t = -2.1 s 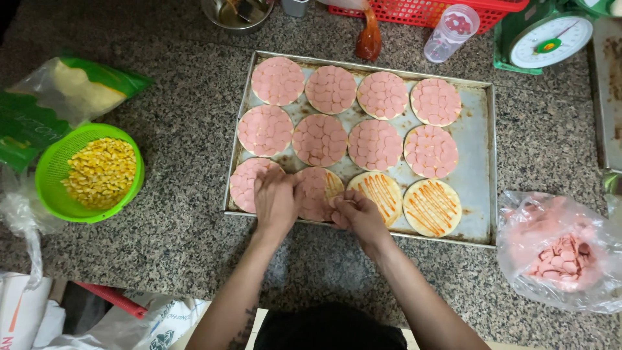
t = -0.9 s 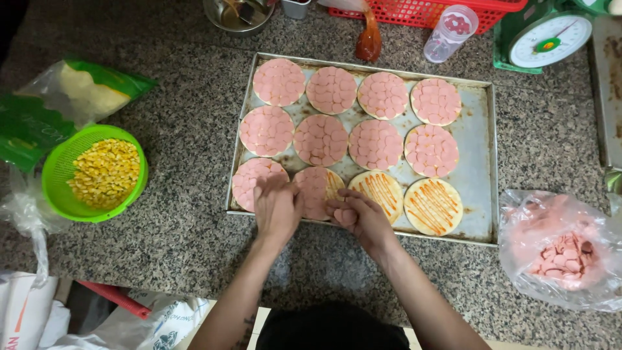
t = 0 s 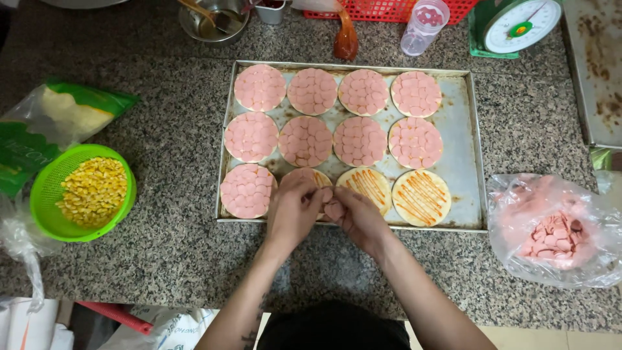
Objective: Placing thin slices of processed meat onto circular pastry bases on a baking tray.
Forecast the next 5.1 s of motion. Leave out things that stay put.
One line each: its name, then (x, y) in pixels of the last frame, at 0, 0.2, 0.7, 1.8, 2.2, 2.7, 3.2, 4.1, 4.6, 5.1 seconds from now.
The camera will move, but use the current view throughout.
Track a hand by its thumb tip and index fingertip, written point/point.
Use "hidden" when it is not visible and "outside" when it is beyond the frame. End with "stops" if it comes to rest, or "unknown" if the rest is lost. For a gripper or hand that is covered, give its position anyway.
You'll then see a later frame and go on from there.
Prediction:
handful of pink meat slices: (332, 206) (331, 201) (334, 207) (337, 213) (347, 208) (357, 200) (352, 203) (351, 203) (349, 203) (344, 212)
left hand: (324, 195)/(317, 197) (323, 195)/(326, 189) (323, 194)/(323, 191) (329, 198)/(329, 196) (322, 198)/(319, 195) (318, 179)/(313, 180) (316, 179)/(309, 177) (330, 187)/(326, 191) (323, 187)/(315, 190) (339, 193)/(335, 192)
right hand: (338, 187)/(328, 192) (331, 194)/(329, 190) (334, 189)/(328, 191) (331, 194)/(329, 195) (347, 190)/(342, 195) (357, 193)/(356, 188) (352, 195)/(350, 191) (348, 201)/(348, 189) (350, 193)/(349, 191) (343, 196)/(339, 198)

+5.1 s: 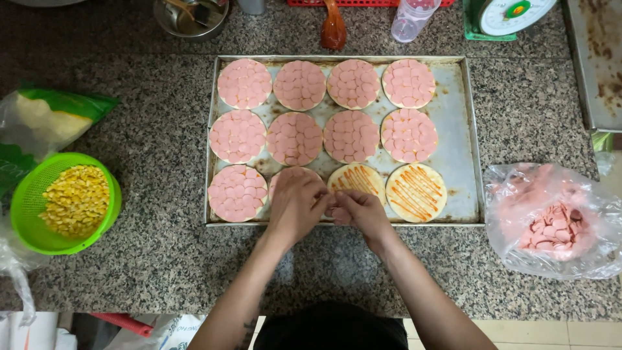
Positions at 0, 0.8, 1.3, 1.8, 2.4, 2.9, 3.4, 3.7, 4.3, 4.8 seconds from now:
handful of pink meat slices: (339, 210) (346, 203) (344, 203) (337, 206) (339, 209) (341, 212) (351, 200) (351, 202) (346, 204) (336, 208)
left hand: (331, 192)/(327, 192) (316, 192)/(309, 193) (336, 207)/(336, 196) (324, 191)/(323, 193) (329, 196)/(327, 194) (331, 197)/(328, 196) (305, 188)/(303, 186) (320, 206)/(314, 207) (313, 199)/(306, 200) (314, 200)/(310, 200)
right hand: (338, 194)/(334, 196) (345, 199)/(346, 187) (346, 196)/(344, 184) (337, 191)/(330, 189) (333, 190)/(331, 192) (338, 187)/(336, 196) (358, 183)/(349, 189) (361, 181)/(351, 190) (346, 191)/(342, 192) (334, 197)/(331, 189)

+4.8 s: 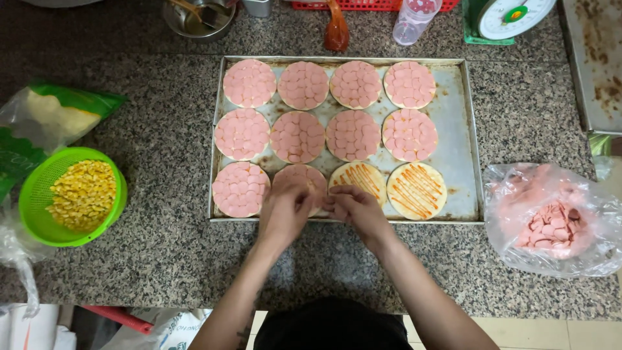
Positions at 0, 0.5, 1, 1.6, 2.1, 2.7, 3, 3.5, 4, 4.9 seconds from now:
handful of pink meat slices: (337, 207) (339, 199) (340, 202) (335, 203) (342, 196) (339, 193) (339, 199) (335, 194) (331, 199) (342, 192)
left hand: (316, 199)/(311, 199) (310, 208)/(303, 208) (314, 199)/(308, 204) (326, 197)/(321, 196) (311, 183)/(310, 187) (309, 182)/(301, 182) (334, 183)/(331, 179) (330, 193)/(330, 187) (323, 198)/(326, 196) (306, 189)/(300, 197)
right hand: (335, 196)/(331, 189) (341, 199)/(339, 187) (340, 196)/(338, 187) (339, 194)/(335, 186) (345, 204)/(339, 187) (339, 190)/(337, 186) (342, 189)/(339, 188) (340, 188)/(335, 184) (337, 195)/(331, 187) (344, 193)/(345, 185)

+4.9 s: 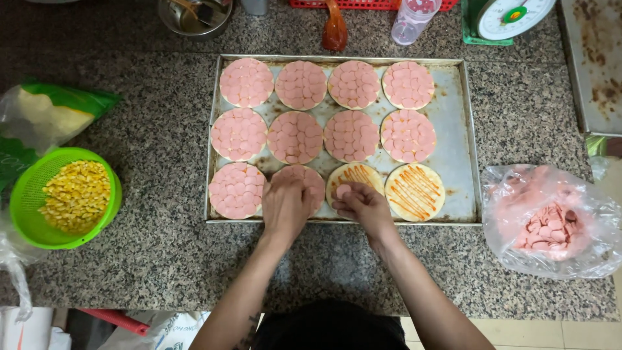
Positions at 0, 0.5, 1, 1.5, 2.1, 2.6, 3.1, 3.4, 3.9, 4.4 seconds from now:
handful of pink meat slices: (343, 193) (344, 196) (333, 198) (335, 201) (339, 201) (344, 208) (405, 217) (436, 220) (401, 207) (390, 199)
left hand: (307, 189)/(300, 197) (305, 188)/(298, 191) (327, 188)/(327, 180) (330, 201)/(324, 199) (307, 198)/(303, 202) (334, 206)/(330, 202) (408, 227)/(404, 224) (440, 232)/(435, 229) (387, 214)/(380, 215) (349, 177)/(345, 187)
right hand: (345, 194)/(346, 186) (342, 193)/(342, 190) (334, 197)/(334, 194) (335, 193)/(334, 193) (344, 192)/(344, 192) (348, 198)/(346, 199) (406, 209)/(400, 208) (433, 212)/(426, 209) (408, 202)/(401, 200) (391, 196)/(389, 192)

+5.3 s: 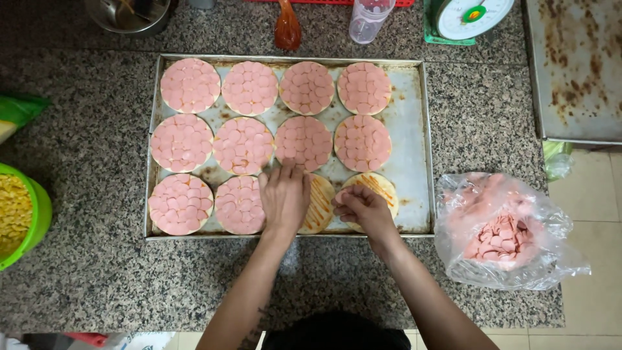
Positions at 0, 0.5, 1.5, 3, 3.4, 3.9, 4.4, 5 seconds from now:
left hand: (307, 177)/(300, 172) (333, 197)/(328, 196) (331, 200)/(329, 198) (306, 181)/(300, 186) (307, 178)/(301, 185) (306, 193)/(304, 194) (308, 190)/(304, 191) (306, 191)/(299, 190)

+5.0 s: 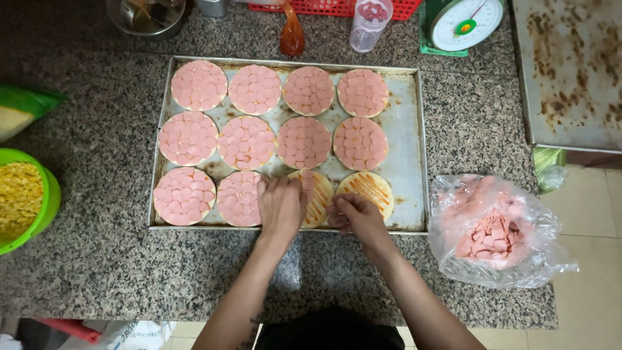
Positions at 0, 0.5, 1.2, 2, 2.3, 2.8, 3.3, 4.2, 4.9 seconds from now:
handful of pink meat slices: (336, 211) (437, 223) hidden hidden hidden (500, 249) (441, 249) (368, 222) (347, 184)
left hand: (305, 193)/(298, 193) (324, 203)/(318, 204) (406, 253)/(400, 243) (432, 276)/(426, 267) (433, 275)/(427, 266) (464, 274)/(459, 260) (444, 247)/(442, 241) (364, 225)/(364, 224) (287, 142)/(286, 144)
right hand: (339, 201)/(334, 200) (443, 213)/(437, 209) (490, 266)/(495, 252) (494, 276)/(494, 257) (497, 277)/(490, 262) (505, 239)/(502, 246) (438, 232)/(425, 227) (367, 208)/(362, 219) (350, 169)/(345, 179)

